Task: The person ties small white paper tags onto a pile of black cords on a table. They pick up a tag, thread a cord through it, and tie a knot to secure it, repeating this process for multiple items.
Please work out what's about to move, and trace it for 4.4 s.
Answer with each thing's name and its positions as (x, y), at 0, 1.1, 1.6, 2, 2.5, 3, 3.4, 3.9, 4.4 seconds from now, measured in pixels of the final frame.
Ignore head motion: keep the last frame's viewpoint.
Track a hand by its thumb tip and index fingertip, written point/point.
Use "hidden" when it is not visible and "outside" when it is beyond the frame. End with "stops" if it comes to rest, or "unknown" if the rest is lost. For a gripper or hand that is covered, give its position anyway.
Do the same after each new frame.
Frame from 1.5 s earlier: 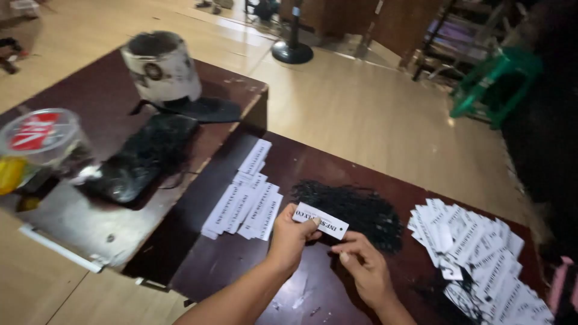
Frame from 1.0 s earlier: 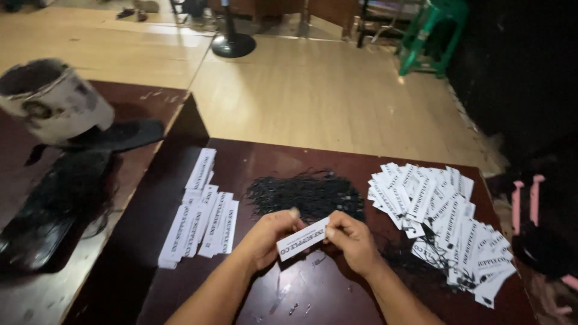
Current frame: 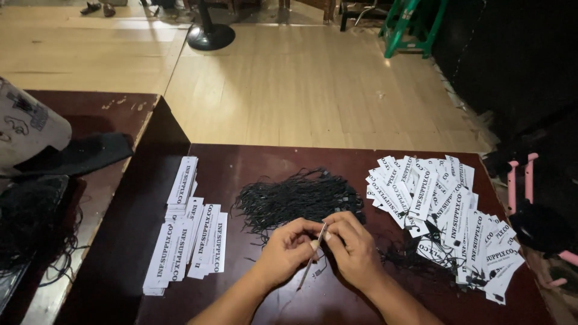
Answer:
white paper tag: (312, 255) (303, 264) (311, 231) (321, 211) (321, 211) (345, 194) (392, 178) (455, 223) (467, 226)
thin black cord: (322, 246) (316, 250) (302, 247) (319, 243) (310, 245) (324, 239) (375, 230) hidden hidden
left hand: (318, 245)/(324, 231) (314, 231)/(310, 243) (285, 210)/(284, 221) (311, 235)/(310, 228) (284, 214)/(278, 220) (302, 231)/(296, 236) (329, 266)/(333, 258) (316, 239)/(320, 227) (316, 236)/(324, 231)
right hand: (329, 232)/(328, 237) (321, 246)/(313, 231) (322, 243)/(324, 243) (331, 232)/(335, 233) (331, 229)/(334, 233) (350, 219)/(349, 223) (389, 204)/(395, 204) (450, 247)/(462, 239) (481, 258)/(491, 247)

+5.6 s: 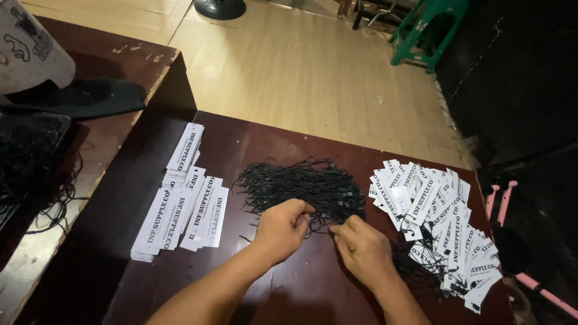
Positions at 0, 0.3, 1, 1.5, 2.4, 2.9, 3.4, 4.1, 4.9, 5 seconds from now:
thin black cord: (321, 226) (330, 223) (323, 233) (329, 229) (329, 228) (326, 236) (325, 240) (319, 238) (315, 246) (314, 245)
left hand: (304, 218)/(313, 213) (311, 228)/(314, 223) (307, 217)/(319, 207) (319, 229)/(316, 231) (321, 222)/(316, 221) (320, 222)/(319, 222) (324, 233)/(316, 236) (315, 218)/(310, 221) (227, 198)/(219, 201) (218, 203)/(208, 207)
right hand: (340, 233)/(330, 228) (352, 229)/(343, 223) (333, 242)/(333, 243) (344, 227)/(345, 230) (342, 234)/(339, 216) (339, 232)/(338, 239) (331, 238)/(330, 228) (327, 235)/(325, 243) (321, 240)/(322, 247) (321, 240)/(321, 246)

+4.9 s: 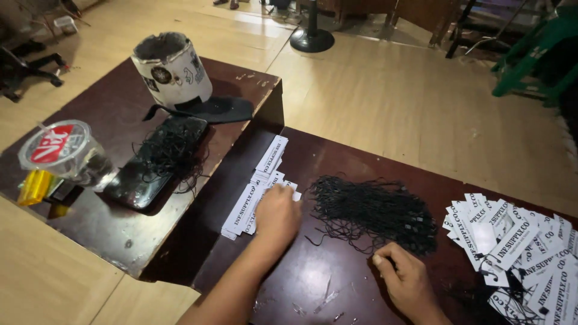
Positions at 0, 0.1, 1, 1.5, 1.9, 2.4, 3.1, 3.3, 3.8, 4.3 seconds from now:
white paper tag: hidden hidden (265, 201) (335, 219) (368, 264) (372, 259) (369, 267) (370, 270) (369, 273) (381, 244)
thin black cord: (372, 262) (371, 261) (371, 262) (376, 262) (386, 260) (392, 253) (384, 256) (382, 257) (383, 258) (370, 259)
left hand: (296, 201)/(289, 204) (288, 204)/(280, 206) (266, 205)/(257, 198) (331, 220)/(323, 226) (363, 266)/(370, 253) (384, 238)/(388, 238) (384, 244)/(383, 247) (383, 247)/(379, 252) (381, 248)/(377, 255) (369, 229)/(367, 235)
right hand: (379, 257)/(378, 265) (379, 257)/(378, 264) (378, 257)/(376, 261) (382, 256)/(380, 263) (389, 251)/(388, 258) (402, 245)/(400, 249) (393, 250)/(392, 253) (391, 251)/(392, 254) (389, 257)/(388, 249) (387, 257)/(391, 262)

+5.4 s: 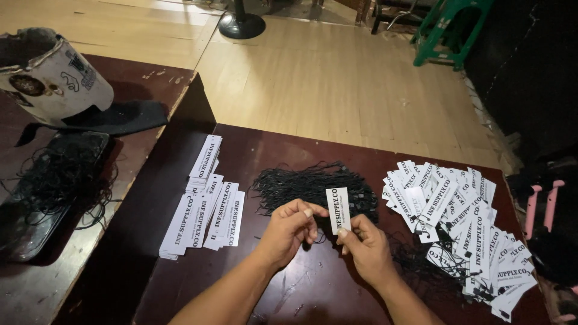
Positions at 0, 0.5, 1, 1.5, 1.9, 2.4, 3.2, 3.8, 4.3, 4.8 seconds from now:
white paper tag: (339, 210) (351, 203) (377, 191) (386, 197) (395, 209) (462, 231) (454, 229) stops
thin black cord: (323, 235) (328, 231) (353, 234) (368, 231) (387, 250) hidden hidden hidden hidden hidden
thin black cord: hidden hidden hidden hidden hidden hidden hidden (321, 226) (324, 228) (331, 234)
left hand: (313, 211)/(304, 221) (314, 218)/(305, 228) (342, 257)/(333, 258) (330, 234)/(327, 232) (326, 227)/(325, 230) (312, 213)/(315, 216) (310, 214)/(316, 213) (313, 218)/(318, 215) (315, 218)/(320, 216) (332, 232)/(333, 223)
right hand: (341, 230)/(342, 235) (348, 225)/(347, 229) (373, 213)/(372, 218) (383, 216)/(389, 224) (395, 230)/(394, 233) (465, 258)/(488, 246) (355, 223)/(350, 216) (328, 230)/(325, 225) (332, 232)/(336, 235) (338, 230)/(338, 231)

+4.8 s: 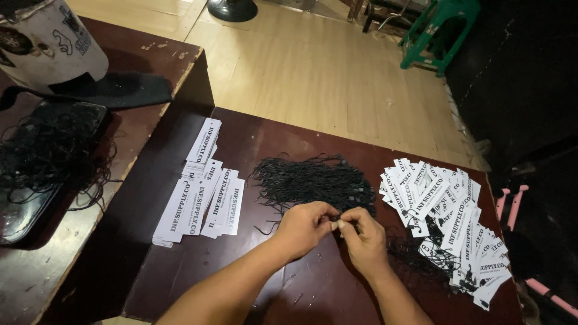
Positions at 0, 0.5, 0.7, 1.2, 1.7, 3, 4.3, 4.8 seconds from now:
thin black cord: (335, 227) (335, 226) (335, 228) (336, 227) (334, 230) (351, 212) (329, 242) (328, 241)
left hand: (337, 225)/(337, 215) (330, 218)/(328, 222) (337, 225)/(330, 226) (332, 220)/(328, 226) (337, 220)/(329, 228) (324, 206)/(324, 211) (336, 228)/(349, 209) (324, 218)/(323, 202)
right hand: (343, 222)/(343, 223) (342, 222)/(340, 219) (342, 222)/(340, 221) (347, 225)/(340, 222) (339, 225)/(339, 225) (384, 208)/(379, 209) (334, 238)/(333, 237) (335, 233)/(334, 242)

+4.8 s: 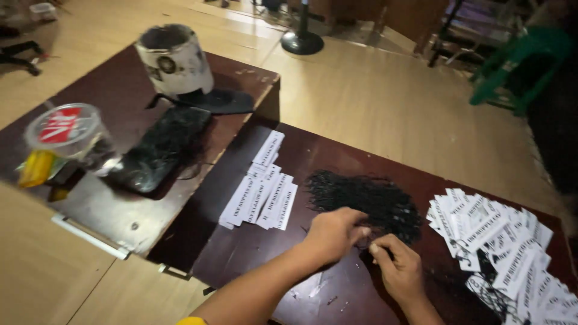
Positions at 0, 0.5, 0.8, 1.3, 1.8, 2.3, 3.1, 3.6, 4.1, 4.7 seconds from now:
white paper tag: (256, 202) (253, 190) (250, 183) (269, 177) (344, 223) (374, 238) (364, 251) (363, 258) (362, 263) (366, 263)
thin black cord: (367, 252) (360, 259) (359, 259) (358, 258) (372, 249) (384, 247) stops
left hand: (366, 231)/(366, 216) (268, 202)/(251, 192) (247, 197)/(249, 190) (265, 182)/(261, 190) (333, 235)/(351, 215) (382, 232)/(387, 228) (381, 235)/(383, 239) (378, 243)/(378, 244) (378, 244)/(371, 248) (376, 240)/(366, 244)
right hand: (374, 245)/(372, 254) (363, 250)/(362, 260) (362, 249)/(362, 258) (361, 248)/(360, 257) (375, 240)/(372, 243) (390, 234)/(388, 237) (383, 235)/(386, 242) (384, 242)/(389, 254) stops

